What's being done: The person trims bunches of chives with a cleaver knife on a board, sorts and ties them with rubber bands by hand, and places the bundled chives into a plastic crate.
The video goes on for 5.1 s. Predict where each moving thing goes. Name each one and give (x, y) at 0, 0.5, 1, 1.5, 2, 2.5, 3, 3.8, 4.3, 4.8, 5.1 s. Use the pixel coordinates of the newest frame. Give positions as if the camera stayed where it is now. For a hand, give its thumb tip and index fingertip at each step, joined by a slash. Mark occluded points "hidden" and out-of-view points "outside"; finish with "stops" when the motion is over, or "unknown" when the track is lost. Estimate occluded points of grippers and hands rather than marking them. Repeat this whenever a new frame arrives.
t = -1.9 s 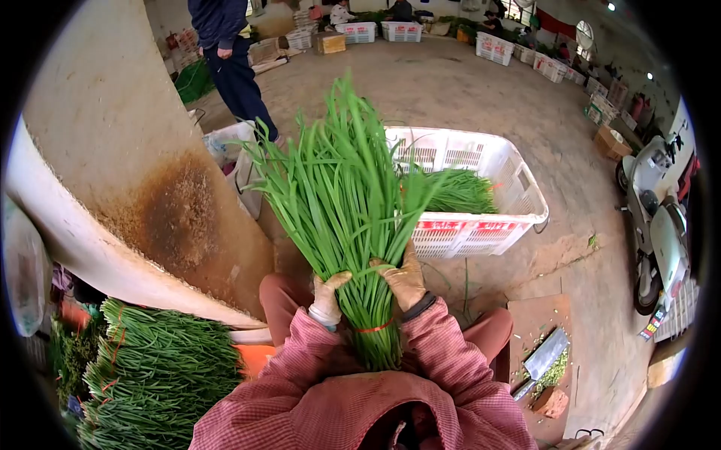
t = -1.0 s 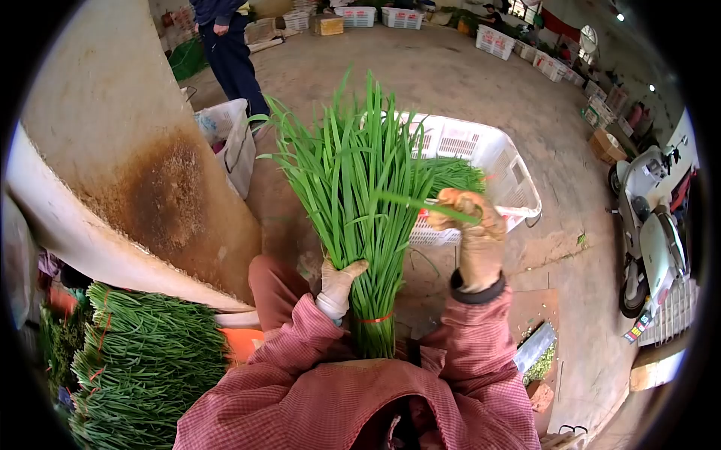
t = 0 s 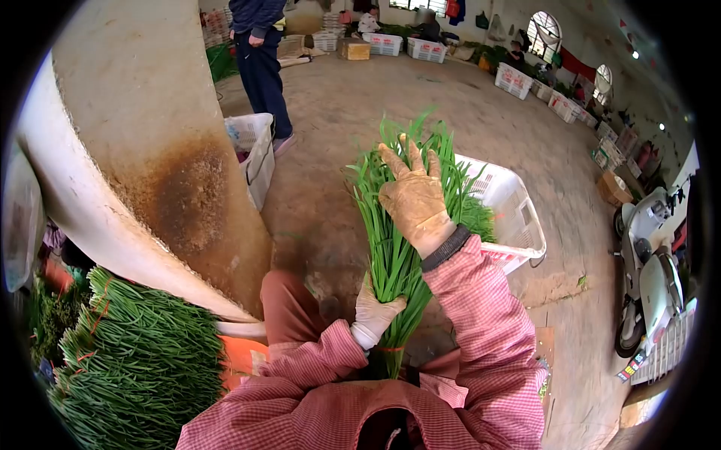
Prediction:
banded bunch of chives: (400, 247) (398, 244) (408, 244) (416, 260) (384, 209) (288, 237) (312, 298) (325, 294) (328, 295) (328, 299) (332, 299)
left hand: (403, 297)/(388, 268) (400, 295)/(386, 268) (408, 297)/(394, 268) (411, 297)/(397, 270) (403, 223)/(375, 190) (256, 232)/(280, 242) (282, 319)/(280, 303) (275, 339)/(291, 321) (276, 341)/(289, 323) (276, 344)/(289, 325) (280, 346)/(292, 325)
right hand: (388, 197)/(389, 192) (392, 216)/(394, 183) (400, 211)/(397, 189) (383, 188)/(350, 165) (388, 286)/(397, 260) (272, 328)/(257, 305) (363, 313)/(358, 305) (395, 295)/(398, 274) (444, 272)/(440, 269) (423, 296)/(425, 292) (416, 295)/(420, 286)

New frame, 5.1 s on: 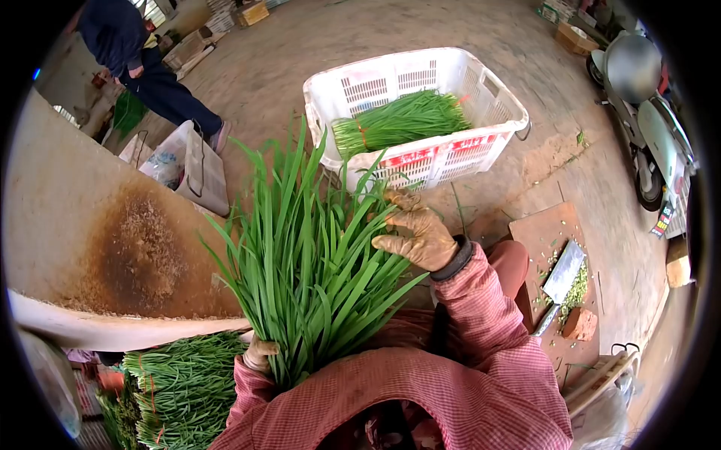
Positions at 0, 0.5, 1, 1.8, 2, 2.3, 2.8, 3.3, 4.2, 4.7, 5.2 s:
banded bunch of chives: (306, 276) (312, 271) (307, 277) (311, 274) (309, 272) (315, 277) (309, 279) (306, 279) (329, 286) (326, 293) (246, 243)
left hand: (278, 348)/(281, 320) (292, 354)/(289, 315) (283, 350)/(284, 317) (293, 342)/(290, 312) (290, 346)/(289, 309) (284, 329)/(292, 309) (287, 318)/(284, 300) (293, 320)/(278, 299) (314, 314)/(263, 281) (197, 348)/(194, 337) (281, 297)/(243, 226)
right hand: (377, 242)/(381, 227) (485, 193)/(459, 201) (440, 180)/(435, 186) (370, 239)/(365, 224) (363, 249)/(363, 236) (409, 198)/(407, 193) (376, 276)/(375, 269) (336, 316)/(326, 268) (377, 240)/(380, 197) (309, 363)/(271, 348) (246, 286)/(237, 206)

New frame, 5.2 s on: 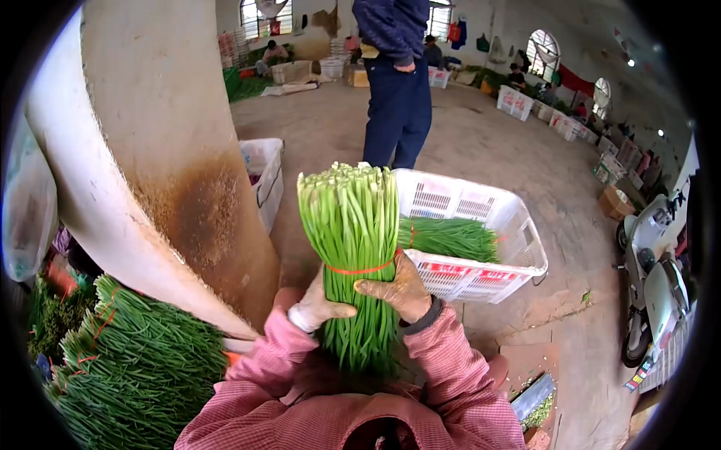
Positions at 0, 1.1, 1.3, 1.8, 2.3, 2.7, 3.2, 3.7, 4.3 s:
banded bunch of chives: (356, 264) (411, 307) (412, 312) (391, 251) (442, 214) (541, 132) (442, 247) (430, 246) (450, 241)
left hand: (355, 313)/(344, 253) (408, 340)/(398, 299) (410, 343)/(402, 304) (393, 272)/(387, 232) (386, 305)/(358, 246) (353, 234)/(347, 226) (395, 235)/(381, 229) (397, 243)/(380, 231) (347, 266)/(339, 256)
right hand: (358, 289)/(368, 238) (453, 240)/(442, 236) (434, 244)/(432, 241) (369, 305)/(416, 238) (441, 226)/(443, 204) (525, 125)/(539, 110) (443, 249)/(436, 227) (426, 262)/(422, 241) (376, 213)/(367, 188)

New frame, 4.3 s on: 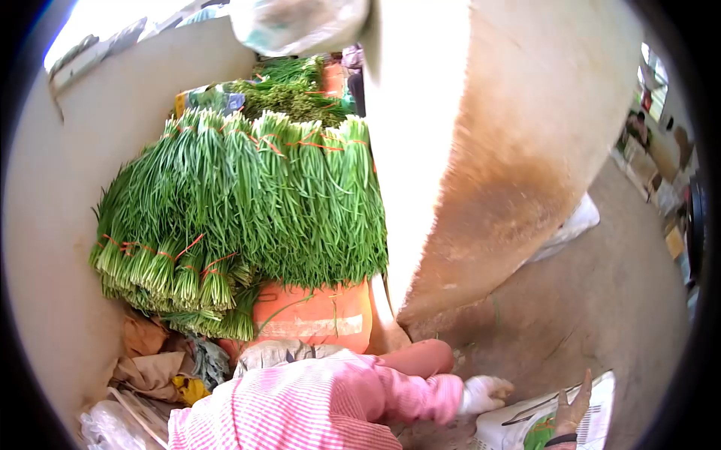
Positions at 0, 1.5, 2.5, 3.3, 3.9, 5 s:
banded bunch of chives: (358, 197) (362, 169) (441, 352) hidden outside outside
left hand: (500, 404)/(511, 388) (373, 179)/(344, 168) (351, 352)/(411, 337) unknown
right hand: (565, 397)/(591, 374) (447, 123)/(465, 83) (324, 441)/(491, 368) unknown

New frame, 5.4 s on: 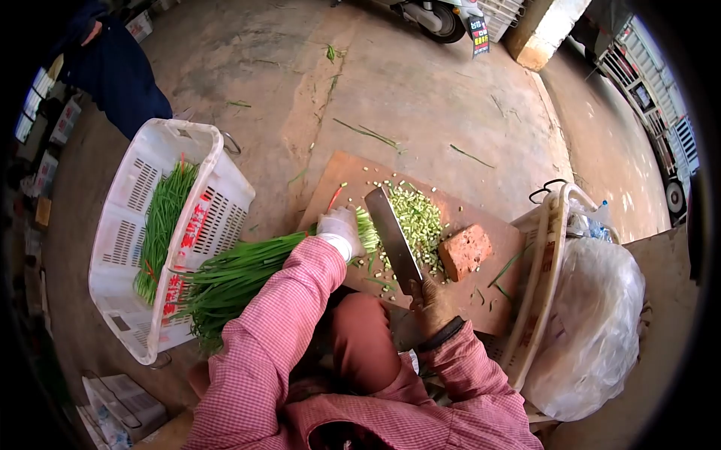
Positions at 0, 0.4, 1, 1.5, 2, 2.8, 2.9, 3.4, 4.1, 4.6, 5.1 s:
banded bunch of chives: (274, 265) (269, 264) (269, 262) (278, 266) (201, 387) (198, 447) (195, 441) (198, 445) (207, 442) stops
steel cleaver: (393, 240) (377, 225) (362, 205) (414, 210) (349, 407) stops
left hand: (360, 251)/(346, 214) (360, 251)/(348, 211) (359, 253)/(346, 217) (357, 254)/(343, 212) (215, 399)/(131, 317) outside/(203, 438) outside/(204, 435) outside/(202, 440) outside/(208, 438) stops
right hand: (413, 286)/(414, 283) (393, 260)/(403, 266) (374, 243)/(383, 251) (422, 233)/(421, 239) (311, 378)/(311, 299) (73, 394)/(73, 390) outside (99, 410)/(73, 405) outside (117, 434)/(100, 439) (147, 440)/(137, 443)

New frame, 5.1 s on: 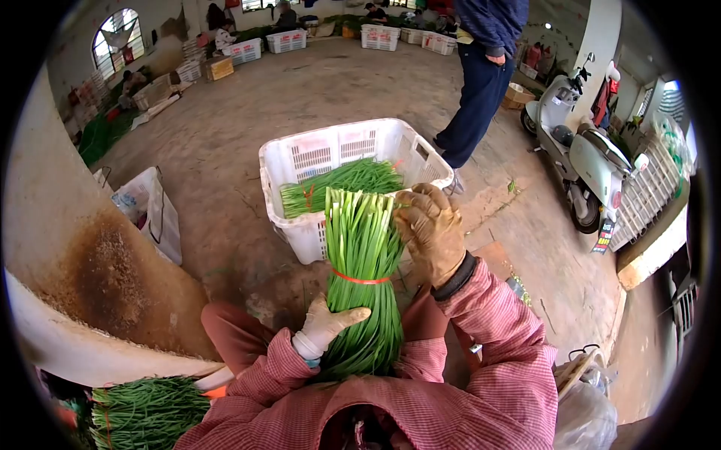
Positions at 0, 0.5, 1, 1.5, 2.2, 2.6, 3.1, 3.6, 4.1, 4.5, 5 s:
banded bunch of chives: (363, 285) (364, 286) (369, 288) (359, 291) (323, 271) (295, 235) (276, 185) (239, 252) (237, 318) (276, 323) (286, 320)
left hand: (366, 310)/(358, 287) (371, 314)/(363, 284) (356, 310)/(362, 291) (350, 302)/(349, 282) (299, 268)/(315, 261) (285, 223)/(275, 214) (277, 237)/(247, 189) (195, 310)/(220, 295) (225, 349)/(228, 335) (255, 372)/(254, 340) (263, 371)/(262, 347)
right hand: (402, 221)/(402, 212) (384, 231)/(369, 218) (538, 113)/(530, 100) (349, 249)/(358, 232) (597, 104)/(596, 88) (314, 268)/(328, 256) (377, 240)/(299, 292) (255, 295)/(242, 279) (272, 297)/(268, 298) (410, 245)/(409, 240) (364, 242)/(361, 237)

